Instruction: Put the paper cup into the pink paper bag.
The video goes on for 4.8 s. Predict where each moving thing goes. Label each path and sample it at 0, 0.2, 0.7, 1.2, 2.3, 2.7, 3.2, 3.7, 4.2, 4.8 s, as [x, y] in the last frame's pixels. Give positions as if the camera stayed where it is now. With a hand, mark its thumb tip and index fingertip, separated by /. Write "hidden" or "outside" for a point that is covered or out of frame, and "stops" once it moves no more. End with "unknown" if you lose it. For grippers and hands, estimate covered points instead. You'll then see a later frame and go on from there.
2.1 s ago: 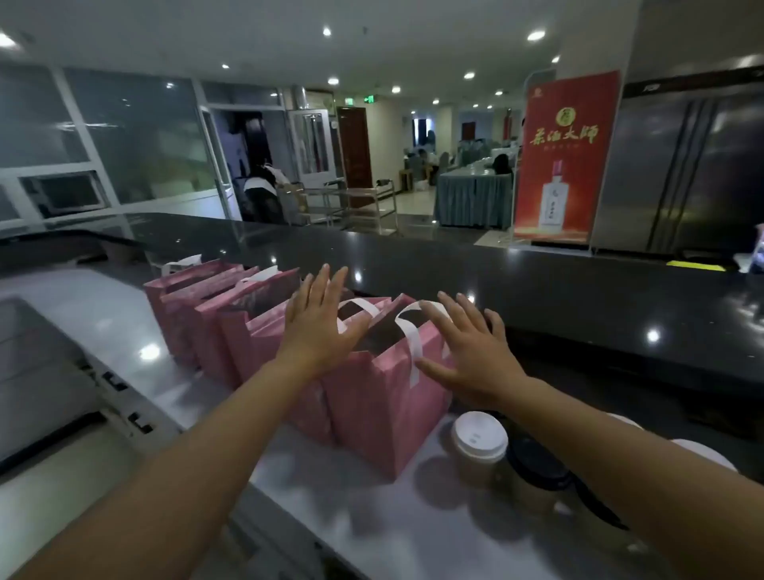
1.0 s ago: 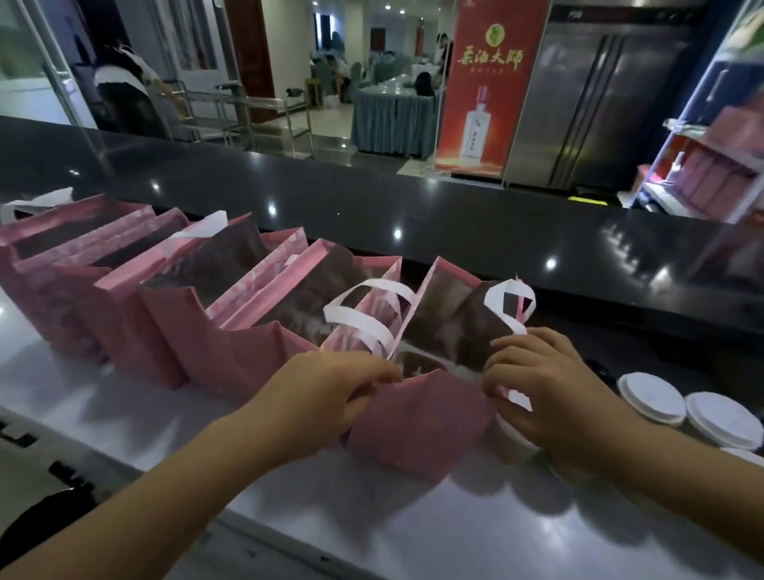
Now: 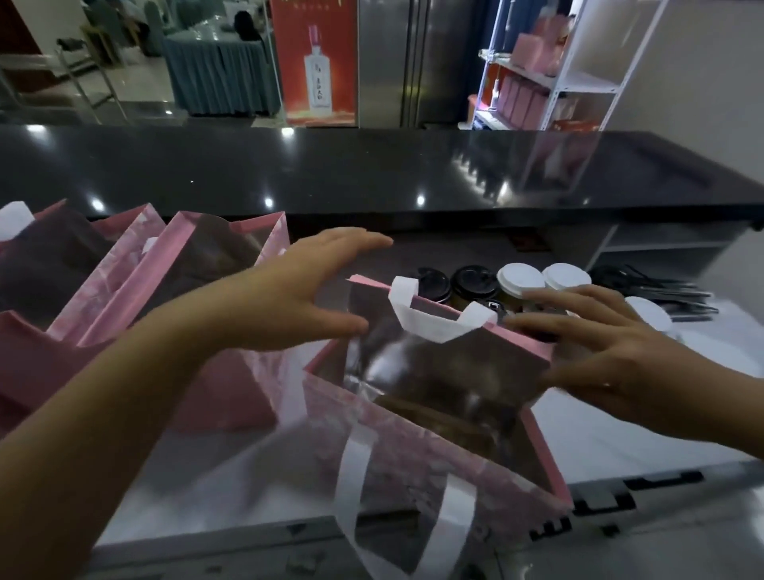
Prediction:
pink paper bag with white handles: [432, 419] [445, 411] [440, 422] [385, 443] [354, 386] [354, 387] [355, 389] [345, 392] [349, 383] [356, 384]
paper cup with white lid: [445, 337] [445, 337] [445, 337] [445, 337] [435, 327] [438, 327] [448, 221] [370, 290] [357, 347] [359, 351]
left hand: [370, 322]/[395, 241] [384, 341]/[410, 292] [380, 327]/[404, 282] [301, 369]/[316, 335] [286, 354]/[282, 343] [287, 351]/[279, 340] [289, 350]/[286, 327] [255, 348]/[242, 315] [250, 358]/[239, 326] [260, 362]/[251, 329]
right hand: [545, 384]/[522, 388] [571, 372]/[544, 352] [522, 429]/[505, 391] [462, 351]/[441, 353] [444, 337]/[405, 306] [445, 345]/[403, 309] [466, 244]/[417, 195] [393, 325]/[318, 270] [372, 355]/[317, 338] [374, 348]/[331, 338]

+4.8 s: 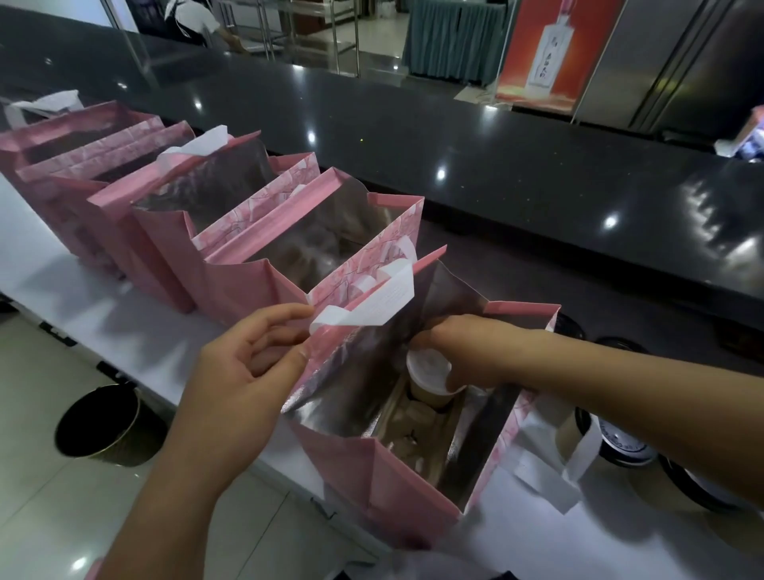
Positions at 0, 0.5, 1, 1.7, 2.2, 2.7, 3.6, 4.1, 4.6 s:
pink paper bag with white handles: [412, 407] [408, 403] [390, 406] [403, 409] [404, 410] [404, 408] [422, 414] [423, 410] [434, 407]
paper cup with black lid: [568, 329] [568, 329] [568, 329] [547, 338] [564, 292] [552, 262] [397, 430] [389, 442] [404, 428]
left hand: [313, 349]/[317, 315] [326, 351]/[335, 316] [322, 350]/[328, 320] [339, 374]/[355, 339] [332, 373]/[320, 342] [313, 378]/[311, 349] [315, 374]/[308, 328] [318, 374]/[316, 330] [333, 367]/[332, 336]
right hand: [448, 381]/[410, 346] [435, 384]/[404, 346] [441, 354]/[410, 319] [549, 365]/[533, 305] [561, 326]/[556, 258] [589, 336]/[551, 182] [404, 451]/[358, 390] [407, 453]/[362, 407] [423, 446]/[376, 401]

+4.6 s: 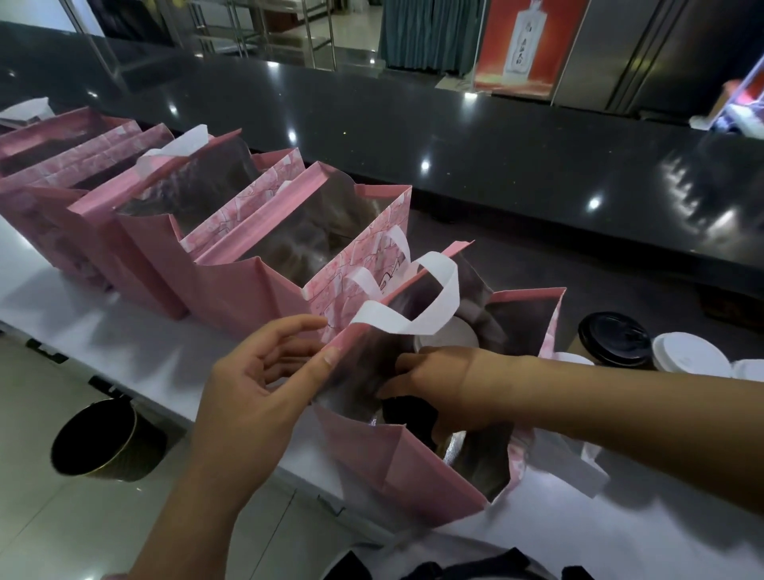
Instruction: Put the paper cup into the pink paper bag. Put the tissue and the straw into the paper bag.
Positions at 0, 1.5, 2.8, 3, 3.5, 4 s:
pink paper bag with white handles: [436, 395] [444, 377] [444, 377] [444, 377] [444, 377] hidden
paper cup with black lid: [408, 415] [387, 398] hidden hidden hidden hidden
left hand: [336, 357]/[332, 326] [378, 356]/[368, 308] outside outside outside outside
right hand: [429, 431]/[379, 391] [455, 409]/[443, 329] outside outside outside outside

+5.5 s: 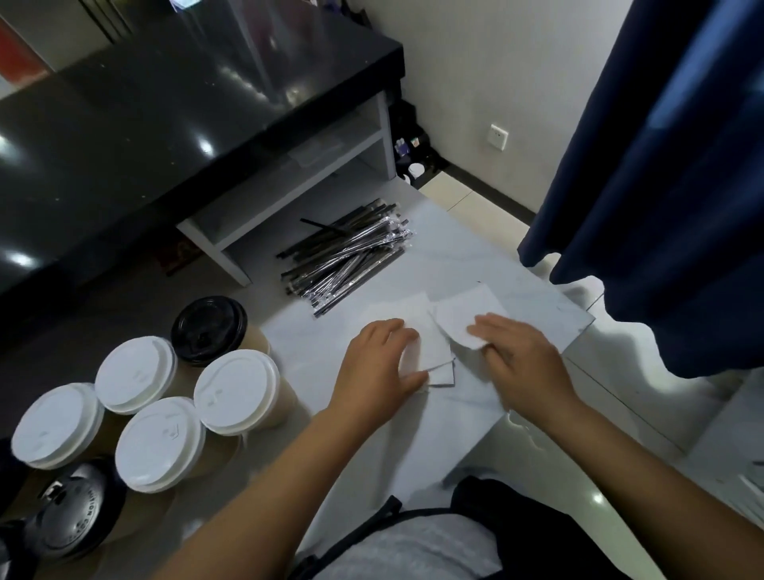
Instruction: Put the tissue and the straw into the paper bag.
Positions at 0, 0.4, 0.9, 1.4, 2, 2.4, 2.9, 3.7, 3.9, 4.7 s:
white tissues: [454, 323] [449, 319] [439, 351] [406, 362] [402, 358] [408, 349] [399, 351] [393, 372] stops
left hand: [421, 374]/[411, 334] [397, 366]/[405, 354] [398, 376]/[409, 366] [367, 352]/[372, 345] [379, 354]/[347, 308] [383, 364]/[380, 350] [367, 366]/[366, 344] [364, 391]/[372, 368] stops
right hand: [492, 347]/[472, 330] [482, 333]/[470, 322] [459, 294]/[446, 300] [437, 325]/[408, 323] [419, 343]/[407, 337] [438, 329]/[424, 323] [434, 330]/[424, 321] [357, 251]/[351, 251] [356, 251]/[362, 260] [372, 267]/[374, 274]

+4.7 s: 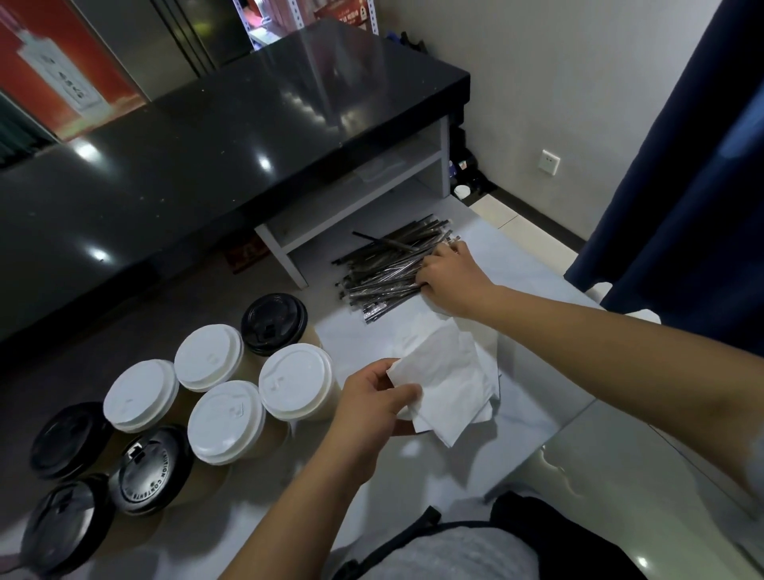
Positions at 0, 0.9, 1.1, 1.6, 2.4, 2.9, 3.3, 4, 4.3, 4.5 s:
white tissues: [443, 383] [449, 379] [449, 383] [440, 389] [433, 388] [448, 387] [443, 382] [443, 356] [430, 359] [431, 359]
wrapped black straws: [418, 281] [475, 303] [479, 306] [461, 361] [442, 378] [453, 386] [436, 375] [423, 368] [418, 370] [414, 369]
left hand: [417, 394]/[424, 373] [418, 392]/[425, 365] [417, 391]/[425, 367] [412, 381]/[421, 363] [419, 372]/[425, 359] [423, 373]/[429, 358] [416, 366]/[415, 356] [436, 385]/[440, 369] [423, 368]/[426, 364] [422, 366]/[422, 363]
right hand: [423, 279]/[423, 286] [488, 325]/[484, 321] [487, 340]/[483, 336] [483, 375]/[476, 373] [472, 399]/[463, 396] [485, 337]/[477, 335] [476, 394]/[467, 383] [467, 390]/[456, 383] [466, 369]/[452, 384] [470, 354]/[462, 360]

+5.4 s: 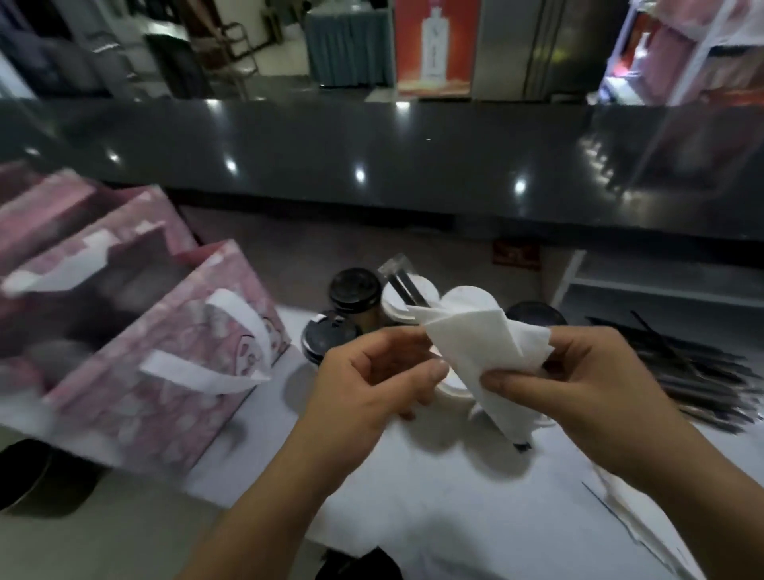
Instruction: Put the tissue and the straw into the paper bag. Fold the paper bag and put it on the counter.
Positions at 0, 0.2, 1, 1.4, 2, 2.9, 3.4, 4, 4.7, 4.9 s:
pink paper bag with white handles: [149, 359] [149, 359] [111, 342] [121, 335] [112, 328] [89, 332] [106, 338] [80, 346] [82, 339] [90, 346]
white tissues: [492, 356] [371, 303] [59, 299] [79, 320] hidden hidden hidden hidden hidden hidden
wrapped black straws: [456, 353] [343, 317] [36, 317] hidden hidden hidden hidden hidden hidden hidden
left hand: [443, 374]/[443, 343] [260, 383]/[268, 342] outside outside outside [7, 470]/outside [68, 429]/[47, 349] [5, 408]/[31, 349] [17, 391]/[55, 332] [11, 380]/[49, 343]
right hand: [484, 387]/[479, 367] [378, 332]/[359, 312] [80, 281]/[62, 288] [97, 295]/[76, 306] [130, 286]/[114, 278] [240, 264]/[218, 287] [193, 310]/[208, 320] [197, 346]/[192, 317] [177, 344]/[173, 302] [200, 343]/[186, 308]

